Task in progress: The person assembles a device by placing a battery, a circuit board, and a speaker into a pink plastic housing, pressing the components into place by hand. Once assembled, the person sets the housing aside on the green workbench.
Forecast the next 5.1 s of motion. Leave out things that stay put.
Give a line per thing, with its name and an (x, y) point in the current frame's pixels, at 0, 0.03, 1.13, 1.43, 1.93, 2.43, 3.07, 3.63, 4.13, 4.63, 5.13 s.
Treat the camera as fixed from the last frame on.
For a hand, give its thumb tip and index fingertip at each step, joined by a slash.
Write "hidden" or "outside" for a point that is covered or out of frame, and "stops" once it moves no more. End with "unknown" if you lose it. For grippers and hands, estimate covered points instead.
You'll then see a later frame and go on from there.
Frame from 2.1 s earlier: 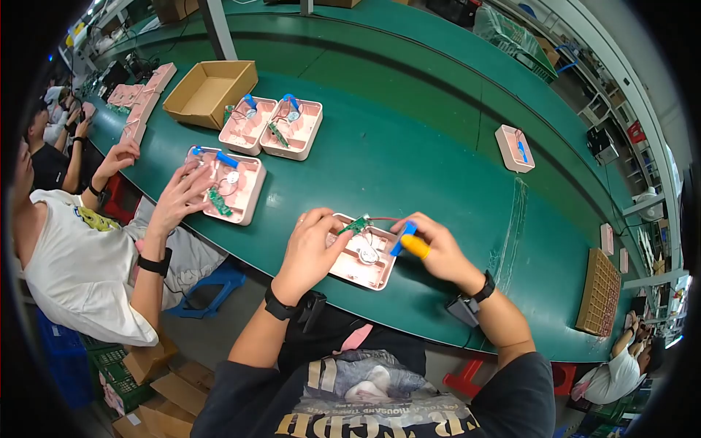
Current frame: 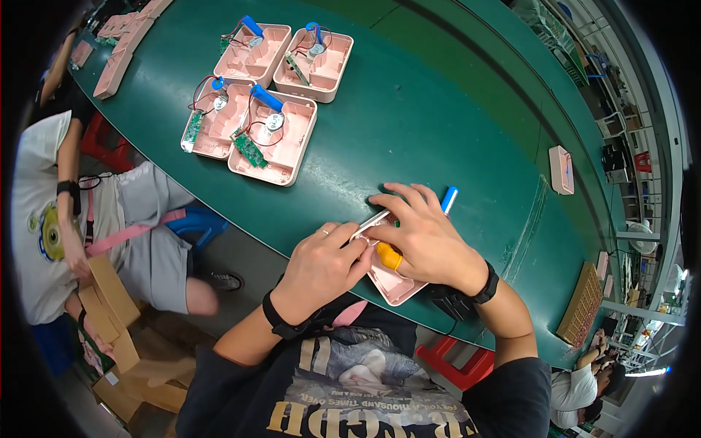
pink plastic housing: (390, 268) (390, 269) (390, 257) (390, 260) (388, 263) (388, 263) (382, 249) (378, 235) (377, 234) (363, 227) (373, 231)
blue battery: (449, 199) (449, 199) (449, 199) (449, 199) (449, 199) (449, 199) (432, 194) (395, 185) stops
green circuit board: hidden hidden (407, 214) (401, 218) (375, 226) (375, 224) (360, 214) (353, 201) (362, 204) (336, 204) (343, 209)
left hand: (365, 252)/(360, 245) (365, 252)/(361, 245) (363, 239)/(363, 213) (366, 240)/(369, 213) (364, 242)/(371, 214) (364, 242)/(370, 228) (346, 232)/(348, 222) (337, 223)/(338, 215) (349, 225)/(351, 214) (331, 226)/(332, 217) (336, 229)/(336, 219)
right hand: (385, 252)/(374, 234) (385, 252)/(374, 234) (430, 229)/(425, 208) (424, 228)/(422, 213) (402, 238)/(398, 227) (398, 237)/(392, 227) (439, 202)/(432, 184) (396, 255)/(382, 235) (411, 248)/(406, 239) (380, 239)/(380, 212) (369, 260)/(372, 225)

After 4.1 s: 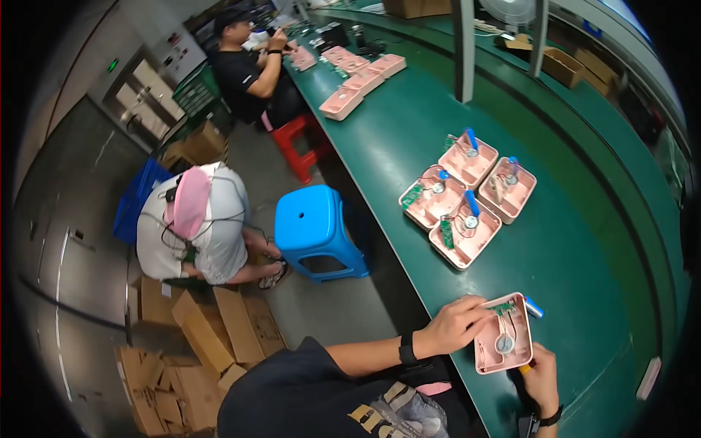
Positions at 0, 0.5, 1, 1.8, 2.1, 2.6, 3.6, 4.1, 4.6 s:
pink plastic housing: (503, 333) (511, 318) (517, 327) (517, 331) (515, 328) (512, 335) (504, 352) (643, 294) (657, 333)
pink plastic housing: (464, 232) (464, 232) (464, 232) (464, 232) (464, 232) (464, 232) (464, 232) (476, 248) (504, 309)
blue battery: (532, 307) (532, 307) (532, 307) (528, 297) (537, 313) (519, 319) (520, 339) (648, 299) (659, 339)
green circuit board: (502, 309) (484, 300) (486, 306) (486, 305) (487, 306) (493, 309) (504, 316) hidden hidden
left hand: (484, 320)/(490, 313) (472, 315)/(477, 309) stops
right hand: (515, 360)/(515, 351) (500, 341)/(511, 319) (482, 353)/(500, 328) (527, 310)/(529, 292) (528, 326)/(532, 306) (516, 326)/(520, 312) (491, 368)/(526, 332) (625, 301)/(651, 287) (605, 291)/(617, 274)

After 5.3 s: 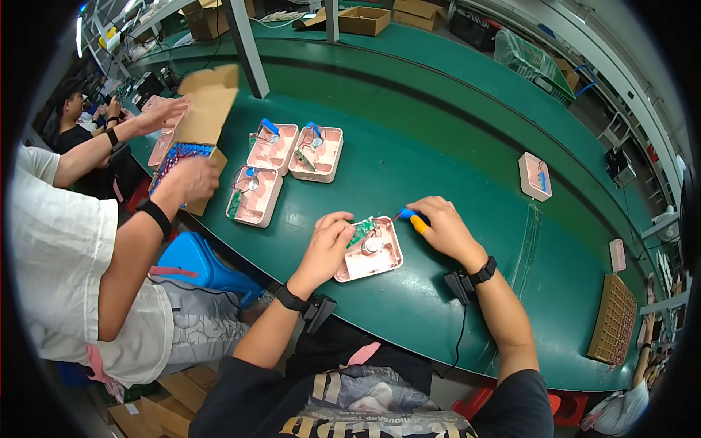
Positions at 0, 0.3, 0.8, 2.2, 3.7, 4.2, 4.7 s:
pink plastic housing: (369, 250) (373, 262) (384, 264) (390, 281) (376, 256) stops
blue battery: (413, 215) (385, 215) stops
green circuit board: (360, 232) (375, 236) (391, 215) (368, 256) (355, 239) stops
left hand: (351, 230)/(351, 230) (365, 232)/(365, 230) (359, 271)/(358, 239) (369, 272)/(374, 263) (346, 258)/(349, 254) (348, 256)/(350, 251) (358, 255)/(358, 248)
right hand: (414, 220)/(409, 207) (395, 248)/(386, 236) (412, 231)/(410, 223) (396, 262)/(392, 254) (396, 273)/(385, 255) (420, 261)/(412, 252) (385, 267)/(387, 249)

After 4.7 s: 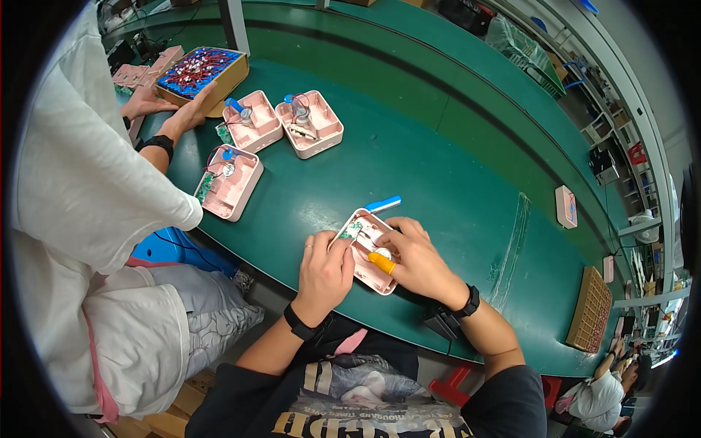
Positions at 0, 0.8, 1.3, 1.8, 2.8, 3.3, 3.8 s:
pink plastic housing: (370, 252) (383, 257) (375, 254) (371, 250) (412, 199) (516, 152) (548, 178)
pink plastic housing: (229, 182) (229, 182) (229, 182) (229, 182) (224, 188) (332, 223) (374, 238)
blue battery: (383, 204) (378, 209) (380, 239) (371, 232) (423, 185) (485, 184) (558, 186)
green circuit board: (350, 232) (349, 240) (351, 240) (350, 246) (393, 183) hidden hidden
blue battery: (228, 154) (228, 154) (228, 154) (228, 154) (228, 154) (228, 154) (413, 218)
left hand: (346, 250)/(347, 242) (349, 256)/(346, 249) (353, 258)/(348, 253) (354, 259)/(350, 253) (250, 214)/(232, 200) (312, 256)/(318, 245) (339, 267)/(351, 257)
right hand: (375, 263)/(377, 242) (385, 211)/(374, 199) (391, 251)/(377, 232) (389, 249)/(380, 227) (409, 222)/(422, 183) (500, 148)/(520, 141) (400, 226)/(397, 205)

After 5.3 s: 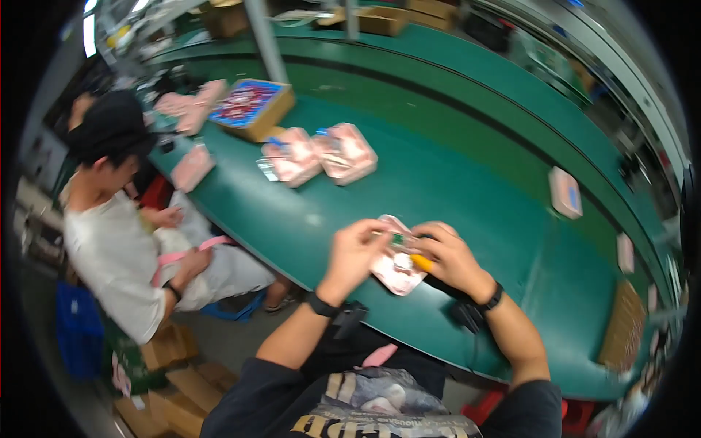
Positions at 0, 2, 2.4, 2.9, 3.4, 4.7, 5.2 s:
pink plastic housing: (398, 257) (402, 255) (416, 260) (407, 282) stops
green circuit board: (396, 239) (403, 239) (426, 228) (396, 257) (424, 265) hidden hidden
left hand: (393, 238)/(393, 228) (392, 242)/(392, 218) (391, 255)/(398, 222) (393, 267)/(394, 243) (388, 277)/(386, 266) stops
right hand: (414, 260)/(414, 246) (428, 250)/(425, 241) (445, 241)/(444, 234) (418, 262)/(418, 251) (445, 278)/(441, 263) (415, 279)/(395, 267) (416, 278)/(402, 265)

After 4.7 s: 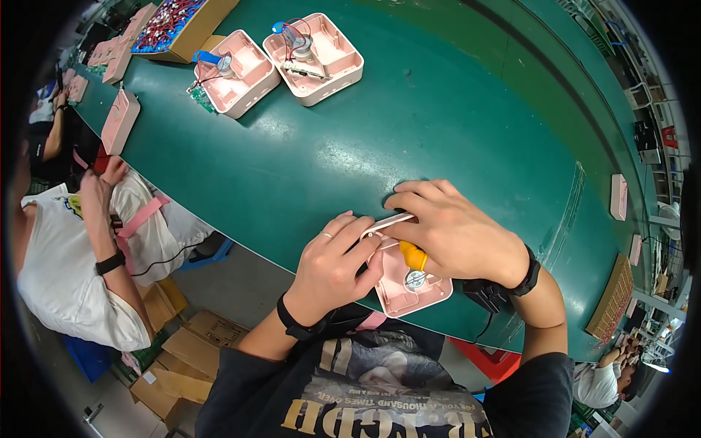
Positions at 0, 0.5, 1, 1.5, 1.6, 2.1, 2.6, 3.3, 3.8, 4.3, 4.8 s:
pink plastic housing: (409, 268) (413, 264) (412, 248) (392, 251) (394, 250) (412, 257) (413, 268) (413, 266) (412, 264) (412, 255) (412, 255)
blue battery: (437, 215) (437, 215) (437, 215) (437, 215) (437, 215) (437, 215) (437, 215) (437, 215) (437, 215) (435, 206) (450, 235)
green circuit board: hidden hidden (449, 224) (424, 234) (423, 232) (422, 224) (402, 233) (405, 226) (401, 226) (390, 224) (390, 224)
left hand: (374, 251)/(376, 238) (375, 243)/(373, 233) (383, 235)/(382, 228) (358, 235)/(362, 225) (363, 233)/(367, 224) (378, 240)/(381, 225) (385, 244)/(384, 219) (385, 245)/(395, 229) (383, 243)/(391, 228) (376, 244)/(382, 233) (377, 243)/(379, 233)
right hand: (418, 252)/(390, 234) (419, 251)/(400, 231) (465, 245)/(459, 223) (442, 252)/(442, 225) (445, 252)/(445, 229) (440, 242)/(442, 230) (427, 249)/(423, 235) (436, 239)/(426, 227) (433, 238)/(426, 228) (450, 207)/(441, 177) (460, 251)/(448, 210)

